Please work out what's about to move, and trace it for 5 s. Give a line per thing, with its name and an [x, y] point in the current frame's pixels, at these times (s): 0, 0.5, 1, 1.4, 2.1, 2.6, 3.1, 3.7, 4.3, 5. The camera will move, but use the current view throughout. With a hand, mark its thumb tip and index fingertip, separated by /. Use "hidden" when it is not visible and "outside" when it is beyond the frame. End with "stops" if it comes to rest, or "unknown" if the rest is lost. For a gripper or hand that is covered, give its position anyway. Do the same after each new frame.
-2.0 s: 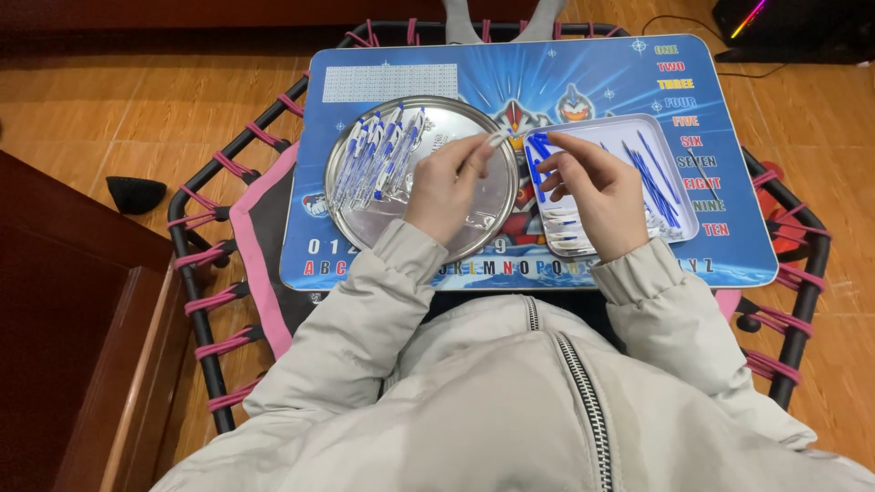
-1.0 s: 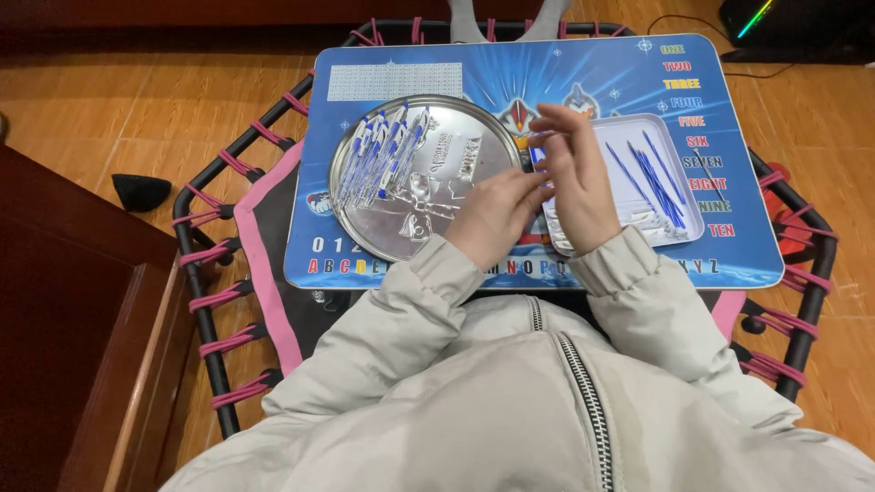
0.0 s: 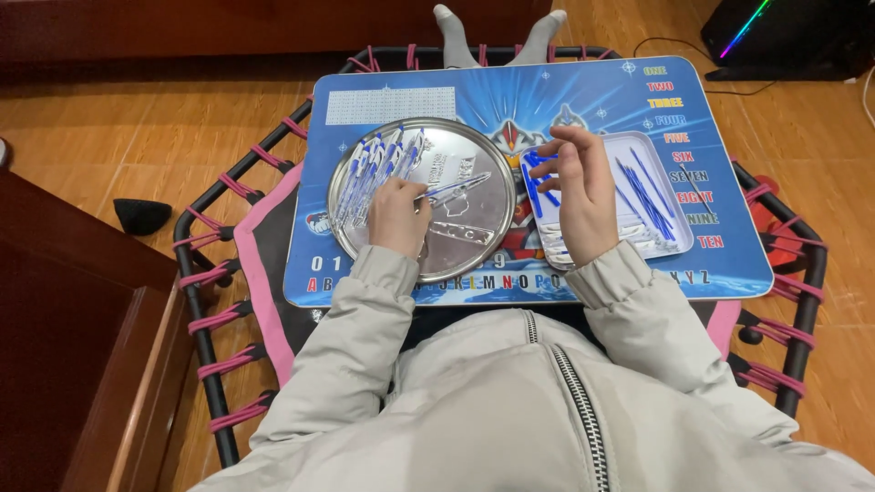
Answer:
white and blue ballpoint pen: [450, 191] [445, 183] hidden hidden [399, 181] stops
clear pen barrel with white clip: hidden hidden hidden [576, 220] [537, 193] [510, 187] [501, 186] [524, 213] stops
left hand: [426, 203]/[426, 193] [425, 206]/[428, 195] [414, 201]/[416, 194] [421, 194]/[422, 187] [533, 212]/[531, 194] [512, 210]/[514, 173] [496, 208]/[506, 175] [514, 225]/[530, 200] stops
right hand: [571, 146]/[553, 132] [553, 160]/[542, 143] [574, 230]/[576, 207] [573, 230]/[572, 218] [534, 198]/[531, 174] [508, 203]/[512, 188] [655, 172]/[659, 167] [655, 234]/[662, 232] stops

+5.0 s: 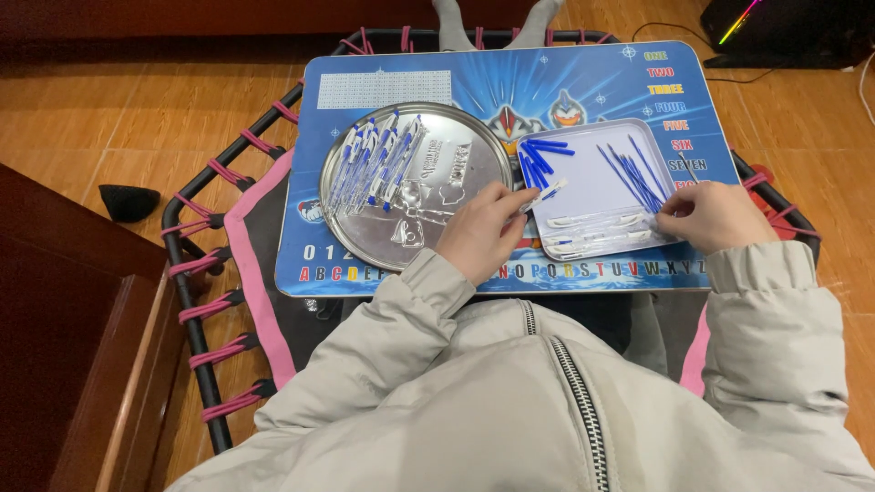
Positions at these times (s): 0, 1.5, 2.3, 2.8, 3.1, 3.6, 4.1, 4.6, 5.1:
clear pen barrel with white clip: [530, 204] [531, 206] [534, 200] [508, 185] [509, 184] [503, 183] [504, 184] [512, 194] [505, 199]
thin blue ink refill: hidden hidden hidden hidden hidden hidden [644, 163] [631, 157] [592, 152]
left hand: [517, 221]/[535, 195] [520, 223]/[538, 197] [522, 217]/[539, 191] [510, 192]/[516, 178] [514, 193]/[518, 175] [514, 188]/[513, 175] [512, 190]/[512, 178] [519, 200]/[525, 184] [514, 202]/[533, 175]
right hand: [663, 224]/[667, 221] [668, 234]/[670, 228] [616, 176]/[614, 179] [543, 156]/[542, 151] [535, 167]/[539, 158] [635, 192]/[637, 188] [655, 189]/[660, 183] [649, 165]/[659, 168] [578, 154]/[580, 136]

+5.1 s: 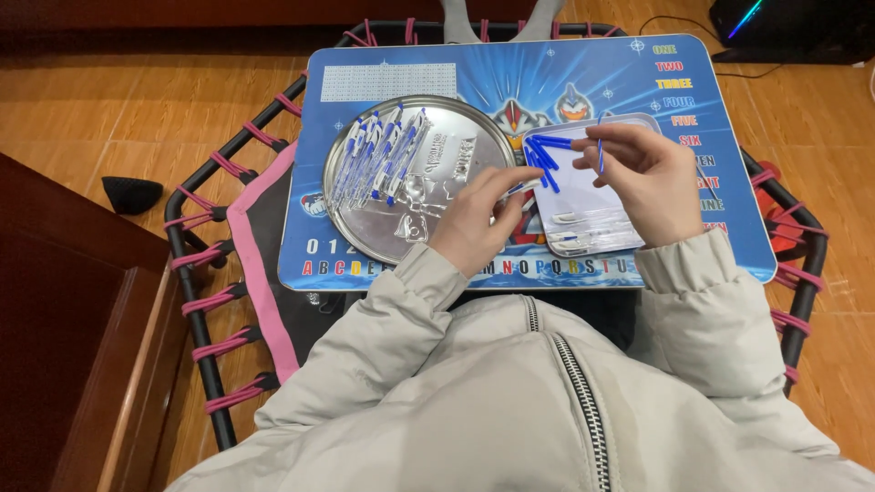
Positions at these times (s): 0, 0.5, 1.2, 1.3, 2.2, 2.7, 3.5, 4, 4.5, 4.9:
thin blue ink refill: [600, 148] [593, 145] [552, 171] [535, 170] hidden hidden hidden hidden hidden hidden
short blue pen plunger: hidden hidden hidden hidden [555, 159] [578, 130] [547, 177] [552, 175] [534, 177] [530, 171]
left hand: [520, 198]/[540, 171] [528, 199]/[530, 186] [527, 190]/[526, 180] [524, 187]/[522, 177] stops
right hand: [586, 150]/[588, 131] [598, 142]/[605, 123] [549, 178]/[549, 170] [537, 186]/[536, 176] [566, 167]/[558, 159] [578, 149]/[578, 138] [542, 188]/[540, 170] [539, 192]/[535, 174] [541, 181]/[539, 168] [536, 182]/[527, 162]

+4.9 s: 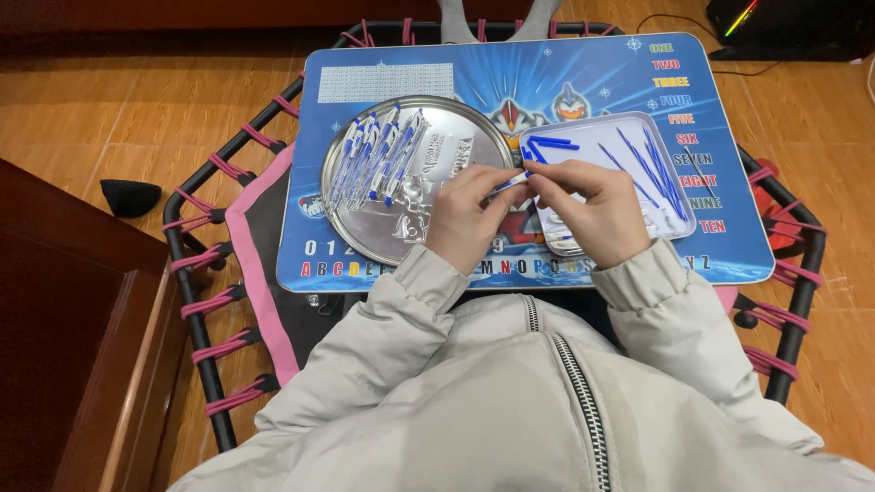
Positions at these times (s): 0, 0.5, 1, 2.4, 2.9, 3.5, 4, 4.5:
clear pen barrel with white clip: [502, 187] [483, 161] [547, 194] [468, 161] [433, 145] [429, 148] [425, 164] [425, 164]
clear pen barrel with white clip: hidden [594, 217] [594, 217] [594, 217] [594, 217] [588, 218] [598, 137] [529, 138]
short blue pen plunger: [528, 172] [502, 145] [572, 189] hidden hidden hidden hidden hidden
left hand: [523, 189]/[521, 174] [491, 164]/[494, 141] [546, 202]/[554, 184] [457, 175]/[464, 147] [458, 165]/[437, 144] [458, 169]/[426, 144] [539, 173]/[541, 151] [503, 158]/[520, 155]
right hand: [534, 183]/[525, 163] [602, 150]/[586, 116] [605, 148]/[601, 101] [550, 174]/[550, 132] [584, 167]/[579, 157] [576, 218]/[577, 210] [601, 142]/[604, 130] [648, 136]/[645, 126]

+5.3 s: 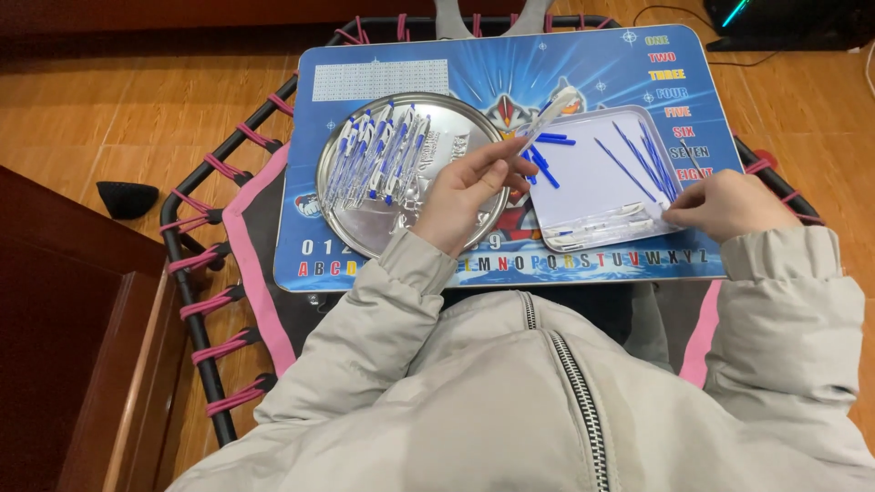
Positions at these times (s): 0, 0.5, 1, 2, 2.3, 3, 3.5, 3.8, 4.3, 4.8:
clear pen barrel with white clip: [533, 131] [517, 124] [519, 166] [519, 176] [519, 175] [521, 171] [522, 179] [528, 177] [529, 179] [539, 172]
left hand: [506, 167]/[524, 139] [504, 169]/[514, 130] [512, 183]/[517, 173] [517, 195]/[515, 178] [516, 192]/[515, 175] [522, 187]/[517, 172] outside/[671, 427] outside outside/[834, 482] [544, 190]/[548, 162]
right hand: [675, 220]/[678, 215] [662, 225]/[662, 218] [614, 166]/[615, 161] [565, 158]/[562, 153] [563, 160]/[560, 153] [557, 155]/[554, 145] [578, 142]/[575, 135] [577, 143]/[575, 136] [579, 142]/[574, 133] [572, 149]/[563, 141]

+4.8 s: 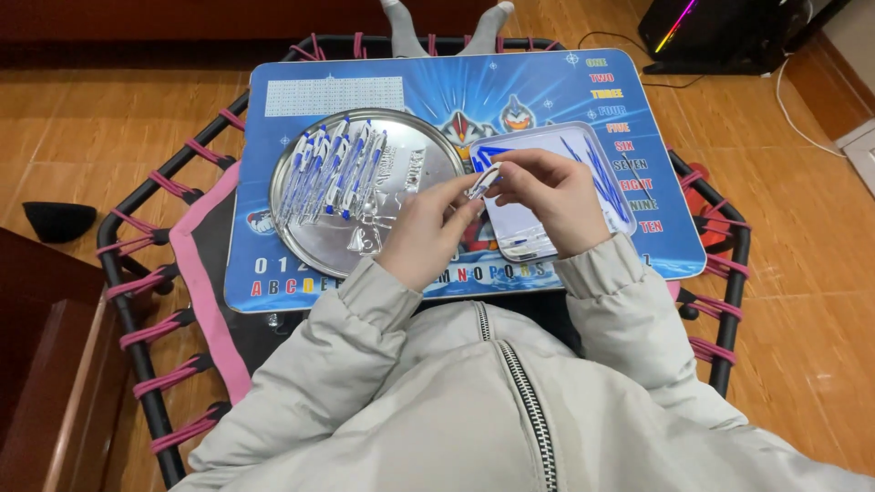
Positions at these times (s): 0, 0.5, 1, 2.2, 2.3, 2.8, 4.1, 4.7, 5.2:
clear pen barrel with white clip: [474, 190] [435, 179] [441, 181] [441, 198] [442, 200] [433, 204] [443, 200] [447, 203] [439, 201]
thin blue ink refill: hidden [583, 151] [577, 157] [508, 146] [504, 156] [510, 156] hidden hidden hidden
left hand: [480, 208]/[484, 180] [439, 189]/[439, 167] [443, 192]/[444, 173] [449, 203]/[463, 176] [455, 205]/[470, 180] [457, 192]/[460, 188] [459, 202]/[460, 186] [464, 201]/[470, 184] [460, 195]/[461, 187]
right hand: [505, 167]/[497, 159] [562, 187]/[572, 176] [575, 183]/[579, 181] [504, 155]/[492, 146] [510, 149]/[497, 143] [518, 155]/[564, 108] [503, 203]/[502, 194] [486, 189]/[489, 167] [480, 177]/[476, 169]

